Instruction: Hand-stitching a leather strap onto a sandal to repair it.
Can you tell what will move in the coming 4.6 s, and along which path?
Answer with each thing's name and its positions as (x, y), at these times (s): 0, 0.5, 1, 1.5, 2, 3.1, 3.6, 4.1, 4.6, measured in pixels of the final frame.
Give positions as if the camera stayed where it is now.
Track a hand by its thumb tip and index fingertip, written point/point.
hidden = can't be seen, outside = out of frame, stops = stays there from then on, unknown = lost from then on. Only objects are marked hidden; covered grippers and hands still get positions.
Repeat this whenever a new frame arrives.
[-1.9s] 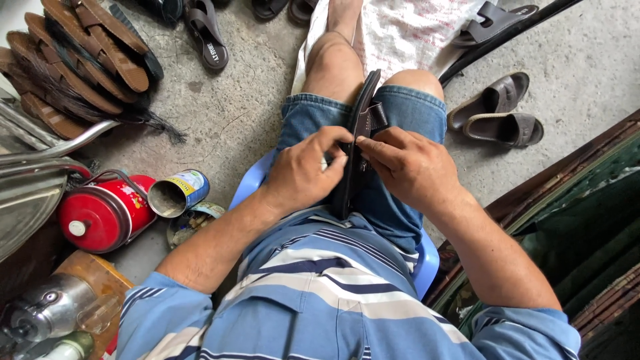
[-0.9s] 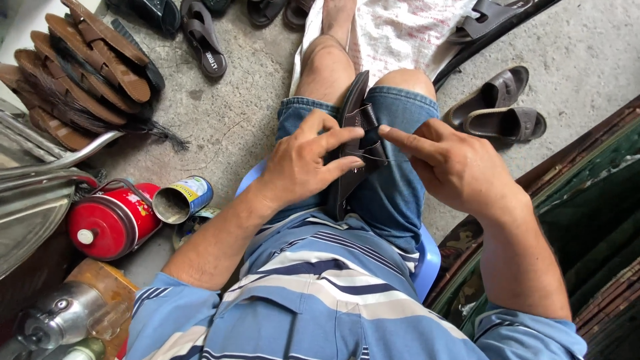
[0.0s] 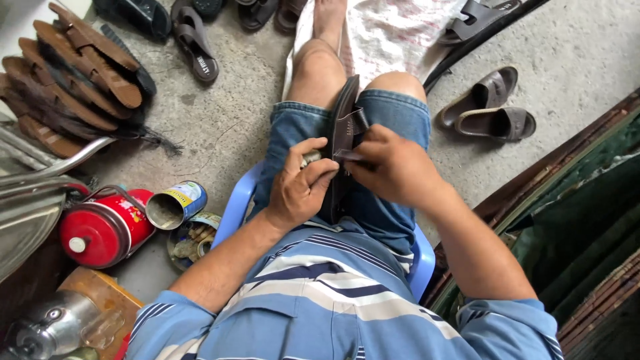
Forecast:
stitching awl with pale handle: (312, 157) (303, 159) (293, 160) (299, 167) (304, 173) (275, 158) (287, 152) (295, 151) (304, 151)
stitching thread: (345, 159) (348, 163) (361, 139) hidden hidden (328, 143) (325, 144) (358, 146) (359, 134)
left hand: (333, 169)/(335, 165) (308, 162)/(314, 139) (320, 171)/(322, 131) (246, 106)/(253, 116) (331, 163)/(322, 143) (293, 167)/(297, 159) (314, 145)/(315, 127) (340, 163)/(342, 129) (332, 141)/(334, 134)
right hand: (355, 169)/(354, 160) (418, 115)/(409, 108) (354, 142)/(349, 135) (369, 153)/(352, 128) (369, 151)/(339, 140) (354, 157)/(340, 146) (348, 156)/(334, 142) (398, 154)/(371, 130) (359, 150)/(351, 113)

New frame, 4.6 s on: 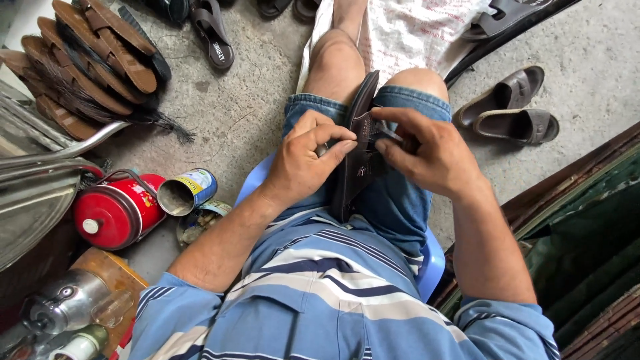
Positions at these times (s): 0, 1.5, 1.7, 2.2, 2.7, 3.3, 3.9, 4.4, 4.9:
stitching awl with pale handle: (322, 149) (321, 149) (320, 149) (307, 162) (310, 157) (202, 106) (322, 166) (327, 162) (293, 146)
stitching thread: (380, 135) (371, 149) (358, 154) (387, 145) hidden hidden hidden hidden (348, 133)
left hand: (352, 140)/(354, 133) (353, 163)/(355, 156) (349, 164)/(351, 161) (324, 164)/(331, 138) (322, 166)/(331, 136) (259, 105)/(256, 110) (347, 159)/(340, 138) (354, 163)/(352, 142) (311, 153)/(316, 150)
right hand: (378, 151)/(373, 112) (364, 155)/(367, 154) (361, 161)/(369, 154) (506, 115)/(498, 108) (372, 140)/(364, 132) (394, 150)/(376, 130) (386, 147)/(356, 132) (374, 142)/(361, 135) (374, 148)/(365, 140)

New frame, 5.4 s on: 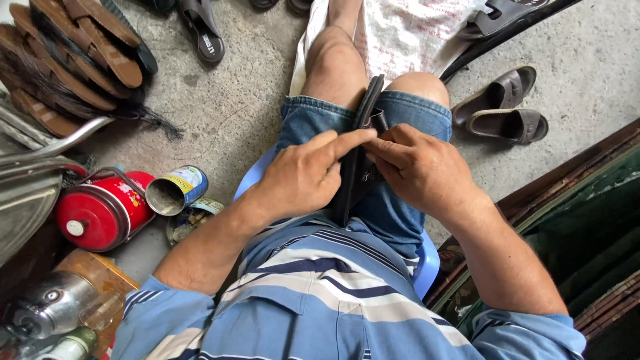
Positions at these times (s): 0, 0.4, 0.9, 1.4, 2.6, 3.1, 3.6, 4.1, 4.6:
stitching awl with pale handle: hidden hidden hidden (334, 149) (324, 145) (307, 156) (290, 150) (324, 164) (326, 174)
left hand: (337, 162)/(368, 127) (342, 160)/(368, 124) (376, 166)/(381, 138) (354, 150)/(358, 144) (299, 174)/(321, 184) (306, 172)/(325, 134) (294, 127)/(308, 127) (353, 168)/(348, 136) (353, 164)/(351, 143)
right hand: (379, 159)/(365, 142) (378, 159)/(361, 141) (435, 158)/(409, 130) (375, 153)/(381, 158) (390, 145)/(375, 123) (383, 146)/(375, 140) (433, 160)/(418, 146) (408, 157)/(387, 134) (393, 151)/(364, 135)

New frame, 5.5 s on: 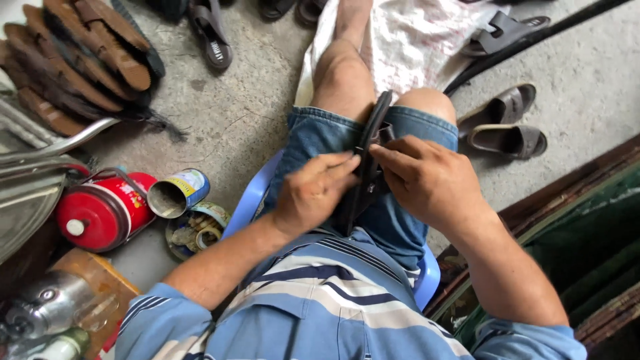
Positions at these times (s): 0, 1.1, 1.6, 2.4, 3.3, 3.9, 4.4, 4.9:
stitching awl with pale handle: hidden hidden (338, 172) (298, 142) (321, 165) (335, 180) (340, 174) (311, 157)
stitching thread: hidden (390, 160) (398, 156) (373, 165) hidden hidden hidden (366, 147)
left hand: (353, 178)/(357, 159) (367, 170)/(379, 139) (362, 169)/(364, 163) (335, 169)/(345, 163) (262, 100)/(271, 114) (361, 175)/(359, 152) (368, 179)/(372, 158) (330, 170)/(335, 167)
right hand: (390, 167)/(374, 152) (441, 170)/(422, 145) (385, 166)/(387, 170) (398, 155)/(393, 146) (409, 165)/(397, 140) (400, 161)/(373, 145) (394, 159)/(377, 148) (394, 164)/(381, 150)

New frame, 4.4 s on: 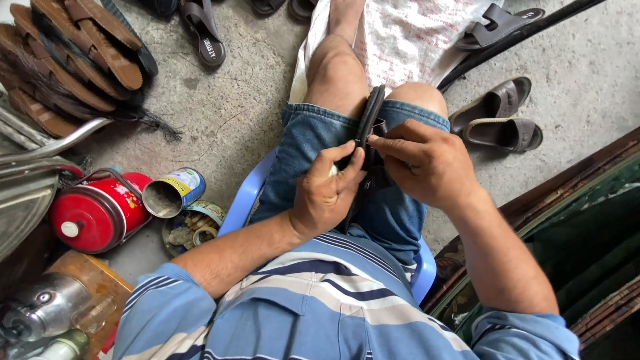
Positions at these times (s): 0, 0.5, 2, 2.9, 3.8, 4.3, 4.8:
dark brown leather sandal: (365, 156) (363, 159) (369, 162) (371, 163) (373, 157) (377, 168) (379, 164)
stitching awl with pale handle: (334, 169) (304, 152) (338, 155) (311, 131) hidden hidden hidden
stitching thread: hidden (359, 141) (393, 137) (354, 153) hidden hidden hidden
left hand: (362, 173)/(365, 152) (323, 165)/(328, 162) (361, 153)/(362, 148) (331, 174)/(344, 179) (362, 170)/(369, 128) (355, 182)/(354, 150) (274, 118)/(258, 102)
right hand: (388, 152)/(370, 142) (388, 157)/(374, 143) (379, 151)/(377, 157) (386, 141)/(383, 135) (378, 167)/(376, 161) (396, 198)/(394, 190) (415, 183)/(402, 166)

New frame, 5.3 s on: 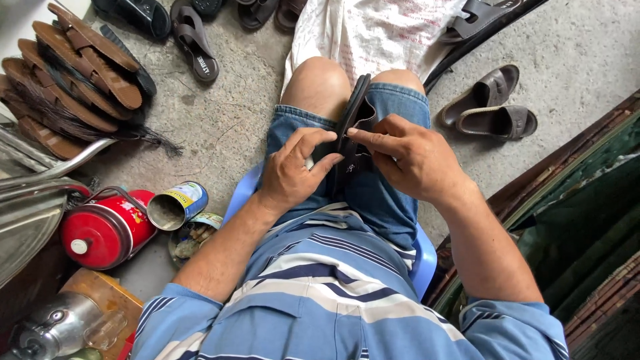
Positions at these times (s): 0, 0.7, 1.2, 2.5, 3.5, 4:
dark brown leather sandal: (351, 138) (353, 133) (352, 138) (356, 137) (362, 138) (367, 144)
stitching awl with pale handle: (309, 162) (318, 159) (284, 152) (324, 147) stops
stitching thread: hidden hidden (341, 135) (364, 148) (369, 144) hidden
left hand: (339, 154)/(335, 133) (343, 157)/(346, 142) (304, 156)/(309, 150) (353, 140)/(359, 132) (320, 143)/(329, 131) (347, 173)/(349, 126)
right hand: (375, 149)/(348, 133) (369, 147)/(352, 134) (367, 149)/(354, 136) (364, 142)/(361, 129) (391, 144)/(393, 127) (375, 135)/(372, 131)

